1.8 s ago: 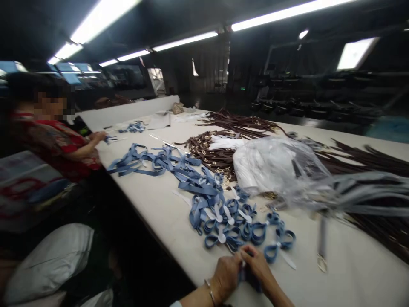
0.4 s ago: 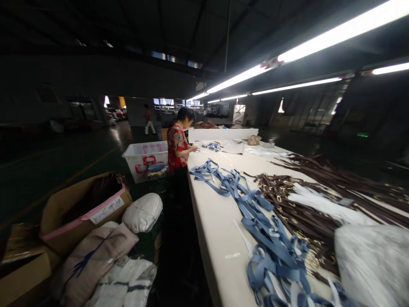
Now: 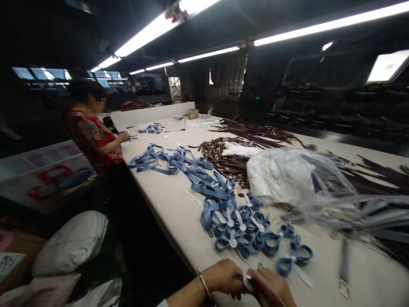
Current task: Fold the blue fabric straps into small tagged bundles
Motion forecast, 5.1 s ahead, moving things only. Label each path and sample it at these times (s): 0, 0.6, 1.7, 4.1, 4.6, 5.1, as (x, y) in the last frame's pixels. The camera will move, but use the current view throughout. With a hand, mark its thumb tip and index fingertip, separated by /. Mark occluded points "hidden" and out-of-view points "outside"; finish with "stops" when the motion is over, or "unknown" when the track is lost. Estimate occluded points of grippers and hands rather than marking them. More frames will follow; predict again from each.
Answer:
blue fabric strap: (249, 283) (267, 295) (223, 232) (223, 232) hidden hidden
blue fabric strap: hidden hidden (218, 209) (387, 212) (328, 186) (274, 174)
left hand: (247, 293)/(246, 298) (255, 284)/(255, 282) (223, 210)/(222, 210) (231, 198)/(233, 199) (208, 190)/(227, 183) (243, 193)/(260, 187)

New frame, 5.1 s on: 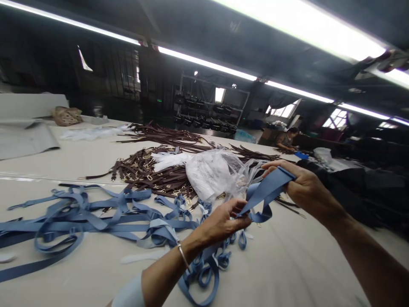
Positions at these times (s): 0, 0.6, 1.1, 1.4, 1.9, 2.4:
blue fabric strap: (262, 192) (269, 203) (297, 225) (302, 217) (295, 215) (291, 218)
left hand: (252, 225)/(253, 208) (255, 223)/(252, 223) unknown

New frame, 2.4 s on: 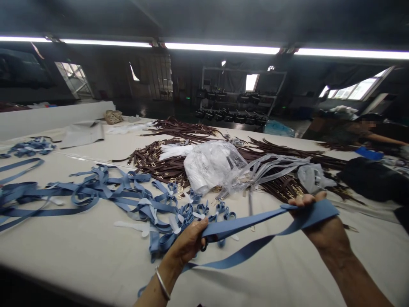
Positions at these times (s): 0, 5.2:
blue fabric strap: (256, 223) (251, 283)
left hand: (209, 217)/(210, 231) (214, 287)/(213, 288)
right hand: (317, 189)/(313, 202) (303, 293)/(300, 288)

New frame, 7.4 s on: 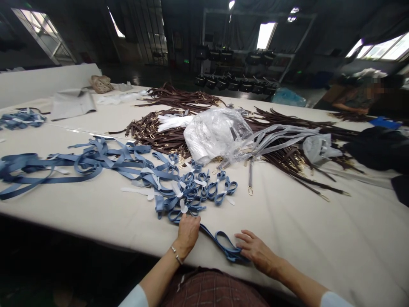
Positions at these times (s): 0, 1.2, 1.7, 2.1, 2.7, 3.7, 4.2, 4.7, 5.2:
blue fabric strap: (220, 241) (225, 248) (236, 244) (223, 231) (224, 233) (225, 235) (224, 233) (166, 227) (103, 227)
left hand: (195, 222)/(198, 224) (221, 217)/(226, 215) (237, 270)/(232, 247) (218, 230)/(224, 226) (218, 240)/(217, 240) (221, 233)/(220, 233) (221, 232)/(219, 231) (160, 231)/(155, 238) (103, 218)/(108, 230)
right hand: (241, 251)/(242, 258) (233, 283)/(229, 247) (238, 244)/(237, 249) (226, 262)/(229, 247) (234, 228)/(224, 219) (227, 236)/(227, 233) (228, 237)/(226, 231) (172, 204)/(171, 205) (153, 197)/(148, 199)

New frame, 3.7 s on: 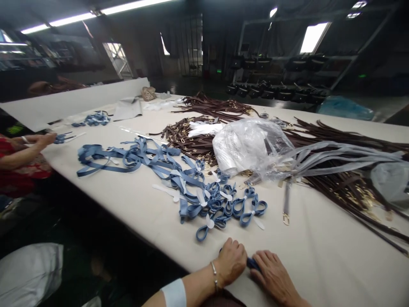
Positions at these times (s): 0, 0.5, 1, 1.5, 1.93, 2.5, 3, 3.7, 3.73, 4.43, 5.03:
blue fabric strap: (251, 263) (250, 260) (190, 234) (139, 217) (145, 196) (179, 188) (174, 195) (163, 206) stops
white tag strip: hidden hidden (163, 191) (168, 195) (165, 184) (166, 183) (163, 206) (162, 201) stops
left hand: (245, 259)/(244, 258) (246, 258)/(243, 256) (183, 236)/(178, 242) (139, 209)/(140, 220) (145, 191)/(147, 199) (174, 189)/(177, 177) (166, 196)/(167, 195) (162, 209)/(162, 208) (162, 208)/(162, 208) (160, 200)/(161, 202) (160, 201)/(162, 203)
right hand: (252, 265)/(252, 261) (254, 266)/(251, 259) (197, 212)/(195, 212) (178, 199)/(174, 200) (173, 187)/(174, 188) (167, 189)/(170, 190) (163, 200)/(167, 198) (157, 200)/(162, 203) (157, 199)/(163, 202) (163, 204)/(163, 202) (163, 202)/(162, 203)

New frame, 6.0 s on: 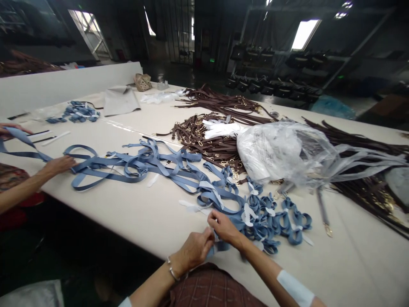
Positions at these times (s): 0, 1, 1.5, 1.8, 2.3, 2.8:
blue fabric strap: (216, 246) (256, 248) stops
white tag strip: (211, 227) (259, 244) stops
blue fabric strap: hidden (218, 208) (222, 217) (235, 234) (224, 229) (224, 224)
left hand: (210, 240)/(213, 240) (217, 209)/(221, 200) (222, 226)/(222, 221) (242, 270)/(243, 256) (218, 204)/(217, 210) (228, 211)/(220, 211)
right hand: (210, 222)/(211, 224) (283, 194)/(282, 193) (225, 214)/(225, 225) (225, 211)/(222, 208) (226, 232)/(222, 229) (220, 230)/(226, 220)

